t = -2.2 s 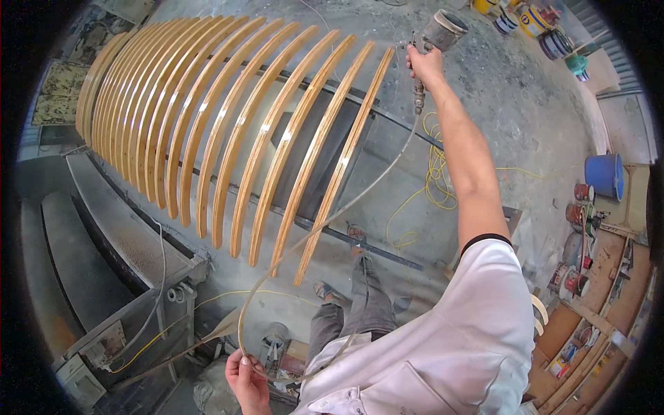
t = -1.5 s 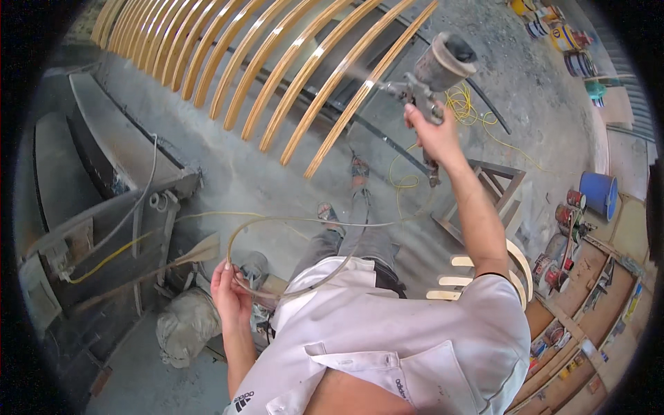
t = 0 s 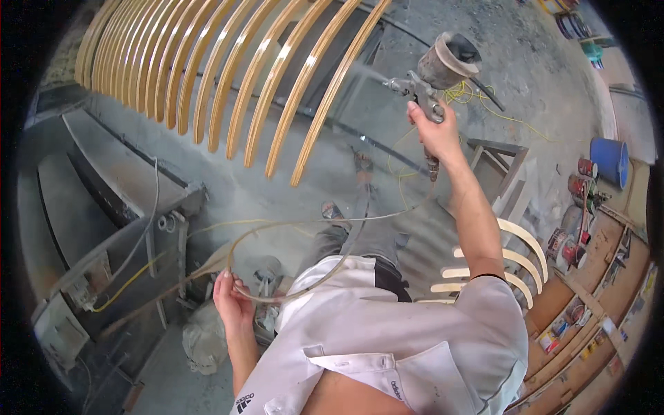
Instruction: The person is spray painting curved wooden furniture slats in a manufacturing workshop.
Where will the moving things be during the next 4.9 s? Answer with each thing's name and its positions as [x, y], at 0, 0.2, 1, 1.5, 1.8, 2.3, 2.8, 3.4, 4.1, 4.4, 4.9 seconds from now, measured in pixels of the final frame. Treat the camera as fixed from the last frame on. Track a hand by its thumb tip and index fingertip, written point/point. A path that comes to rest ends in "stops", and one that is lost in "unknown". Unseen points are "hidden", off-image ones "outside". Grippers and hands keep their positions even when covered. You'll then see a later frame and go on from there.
metal spray gun with cup: [427, 88] [449, 48] outside [446, 76] [384, 186] [327, 210] [301, 161] [275, 242] [135, 158] [162, 178] [271, 274]
thin beige air hose: [270, 224] [286, 193] [311, 101] [265, 215] [242, 253] [241, 271] [205, 268] [179, 235] [139, 227] [142, 219] [172, 215]
left hand: [226, 273]/[228, 269] [227, 262]/[229, 258] [237, 232]/[238, 226] [222, 260]/[223, 257] [214, 273]/[216, 270] [219, 288]/[219, 285] [194, 280]/[194, 278] [169, 249]/[170, 248] [141, 239]/[140, 238] [139, 224]/[139, 223] [156, 217]/[157, 215]
right hand: [409, 107]/[412, 111] [430, 60]/[430, 66] outside [425, 90]/[426, 97] [364, 205]/[368, 205] [319, 233]/[327, 220] [285, 185]/[296, 181] [257, 247]/[265, 247] [135, 177]/[139, 173] [157, 193]/[163, 194] [252, 258]/[258, 258]

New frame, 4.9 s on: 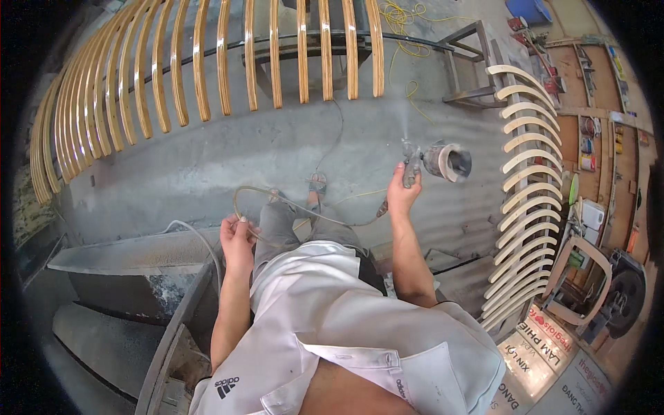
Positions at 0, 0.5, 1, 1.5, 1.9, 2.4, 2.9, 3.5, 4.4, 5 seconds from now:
metal spray gun with cup: [425, 162] [231, 143] [117, 165] [158, 147] [96, 190] [84, 191] [79, 195] [55, 214] [46, 212] [131, 96]
thin beige air hose: [272, 193] [201, 243] [157, 233] [171, 210] [141, 212] [120, 229] [109, 229] [86, 241] [86, 241] [105, 194]
left hand: [243, 220]/[240, 219] [217, 248]/[213, 246] [176, 247]/[174, 249] [181, 218]/[180, 219] [153, 220]/[155, 222] [131, 235]/[132, 236] [118, 230]/[119, 231] [107, 241]/[109, 242] [108, 239]/[108, 238] [119, 209]/[120, 212]
right hand: [398, 164]/[399, 166] [227, 171]/[235, 169] [126, 186]/[128, 179] [160, 170]/[161, 164] [109, 203]/[98, 195] [96, 204]/[85, 195] [88, 207]/[79, 200] [64, 218]/[58, 216] [55, 223]/[49, 219] [120, 118]/[130, 109]

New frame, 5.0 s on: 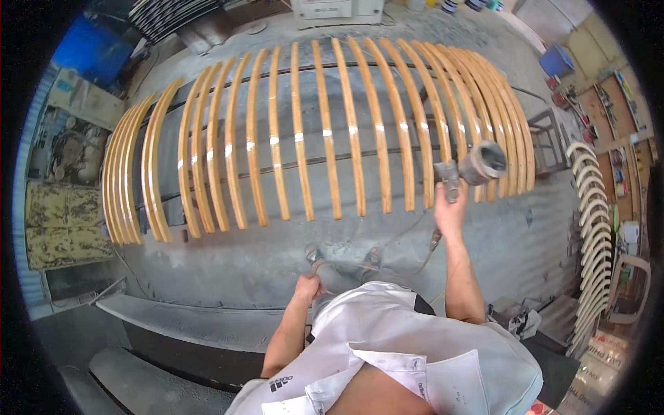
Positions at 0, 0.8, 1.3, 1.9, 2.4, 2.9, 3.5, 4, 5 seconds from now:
metal spray gun with cup: [462, 173] [543, 220] [579, 204] [588, 176] [595, 138] [603, 108] [573, 70] [542, 49] outside
thin beige air hose: [337, 262] [475, 245] [543, 237] [570, 202] [580, 152] [581, 119] [560, 84] [550, 74] [496, 17]
left hand: [320, 280]/[323, 284] [438, 242]/[438, 247] [515, 242]/[514, 246] [555, 202]/[555, 204] [571, 162]/[568, 158] [569, 132]/[565, 130] [559, 99]/[554, 97] [541, 83]/[537, 83] [498, 31]/[495, 31]
right hand: [436, 188]/[440, 182] [530, 220]/[527, 222] [574, 210]/[572, 211] [585, 182]/[584, 183] [594, 146]/[592, 145] [601, 111]/[598, 107] [573, 75]/[570, 73] [551, 60]/[545, 56] [501, 4]/[496, 2]

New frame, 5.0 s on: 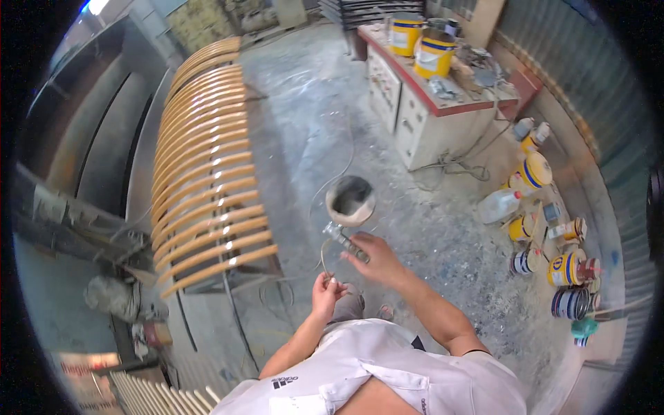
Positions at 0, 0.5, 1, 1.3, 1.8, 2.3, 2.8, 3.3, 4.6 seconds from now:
metal spray gun with cup: [348, 220] [428, 156] [449, 110] [451, 117] [425, 96] [415, 89] [402, 89] [401, 86] [398, 98]
thin beige air hose: [323, 254] [381, 132] [417, 104] [387, 71] [388, 60] [386, 98] [367, 111] [360, 118] [360, 135]
left hand: [333, 280]/[333, 274] [377, 154]/[379, 150] [402, 118]/[402, 115] [427, 30]/[427, 30] [455, 44]/[453, 48] [454, 40]/[450, 42] [446, 37]/[443, 38] [447, 36]/[446, 38] [430, 38]/[431, 39]
right hand: [345, 254]/[350, 242] [413, 173]/[420, 166] [438, 117]/[444, 114] [435, 117]/[442, 119] [406, 89]/[414, 94] [397, 84]/[404, 89] [382, 86]/[389, 92] [381, 84]/[388, 90] [378, 98]/[387, 102]

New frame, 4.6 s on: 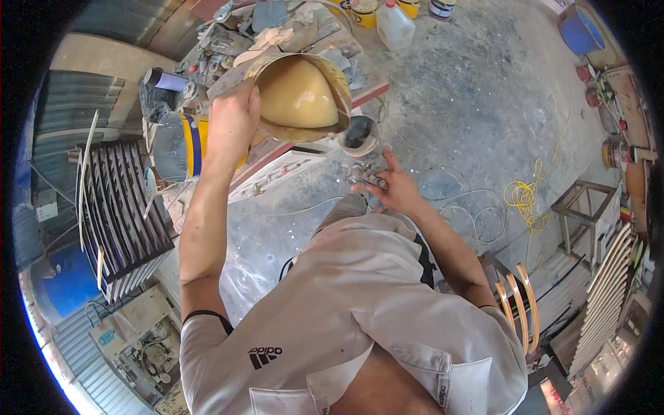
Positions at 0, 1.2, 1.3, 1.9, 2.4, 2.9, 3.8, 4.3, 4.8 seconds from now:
metal spray gun with cup: [361, 158] [365, 162] [364, 162] [365, 164] [366, 164] [366, 164] [366, 163] [361, 160] [333, 138]
yellow bucket of varnish: [299, 98] [307, 103] [307, 103] [310, 103] [312, 104] [313, 102] [314, 103] [304, 97] [266, 75]
left hand: [255, 92]/[252, 92] [280, 101]/[273, 102] [280, 101]/[273, 102] [287, 103]/[279, 103] [292, 104]/[285, 102] [294, 105]/[287, 97] [300, 106]/[292, 95] [271, 88]/[268, 83] [219, 57]/[219, 59]
right hand: [372, 190]/[373, 174] [374, 194]/[375, 180] [373, 194]/[376, 181] [374, 193]/[375, 179] [375, 193]/[376, 179] [376, 193]/[377, 180] [376, 193]/[378, 183] [369, 191]/[374, 181] [343, 172]/[350, 163]

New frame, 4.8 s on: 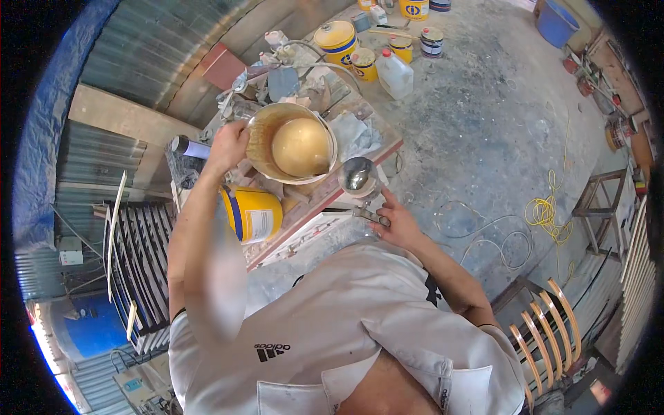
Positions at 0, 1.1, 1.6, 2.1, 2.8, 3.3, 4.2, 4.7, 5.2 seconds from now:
metal spray gun with cup: [360, 197] [451, 195] [489, 167] [540, 146] [627, 103] hidden hidden hidden hidden
thin beige air hose: [498, 239] [501, 227] [544, 219] [577, 211] [597, 164] [611, 130] [634, 114] hidden hidden
yellow bucket of varnish: [292, 143] [291, 159] [299, 179] stops
grey cloth rag: [353, 135] [353, 135] [353, 135] [477, 127] [591, 140] [554, 99] [621, 81] hidden hidden
left hand: [247, 129]/[246, 131] [245, 127]/[245, 125] [379, 195]/[378, 185] [354, 119]/[345, 114] [585, 163]/[590, 169] [553, 99]/[549, 98] [622, 86]/[622, 87] unknown
right hand: [373, 227]/[378, 218] [437, 220]/[446, 216] [480, 195]/[487, 188] [528, 168]/[532, 165] [614, 102]/[617, 101] unknown

